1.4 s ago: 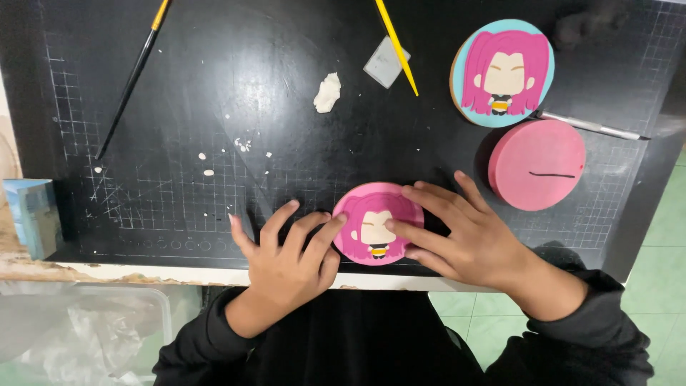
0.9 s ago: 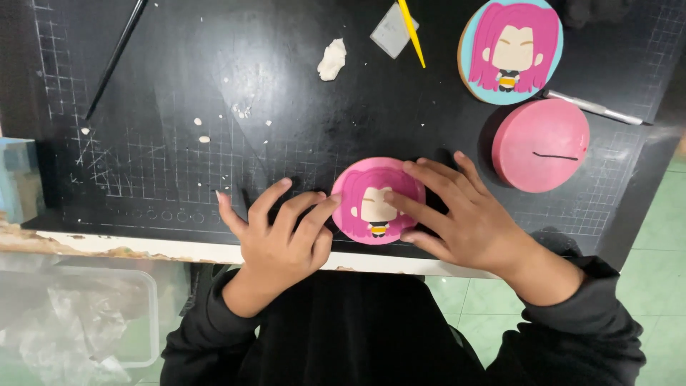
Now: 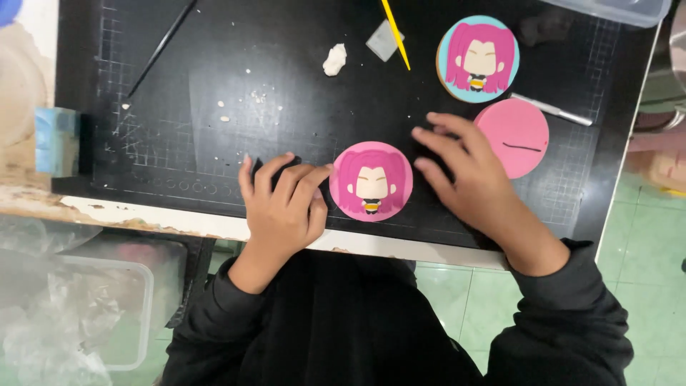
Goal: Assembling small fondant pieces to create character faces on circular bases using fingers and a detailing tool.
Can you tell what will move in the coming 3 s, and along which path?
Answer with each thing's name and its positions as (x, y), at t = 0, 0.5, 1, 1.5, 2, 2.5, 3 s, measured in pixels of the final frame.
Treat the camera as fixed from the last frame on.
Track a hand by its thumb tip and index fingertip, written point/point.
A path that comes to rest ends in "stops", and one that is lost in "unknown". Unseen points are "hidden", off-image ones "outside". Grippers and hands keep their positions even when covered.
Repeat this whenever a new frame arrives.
silver craft knife: (549, 108) (549, 108) (549, 108) (563, 106) (481, 243) (447, 248) (437, 245)
left hand: (311, 188)/(325, 171) (326, 204)/(331, 188) (329, 206)/(335, 193) (333, 200)/(338, 188) (346, 220)/(347, 202) (361, 228)/(343, 210) (361, 210)/(331, 200)
right hand: (420, 163)/(417, 133) (275, 22)/(240, 6) outside (585, 115)/(585, 101) (458, 207)/(479, 226) (410, 217)/(421, 230) (394, 204)/(409, 223)

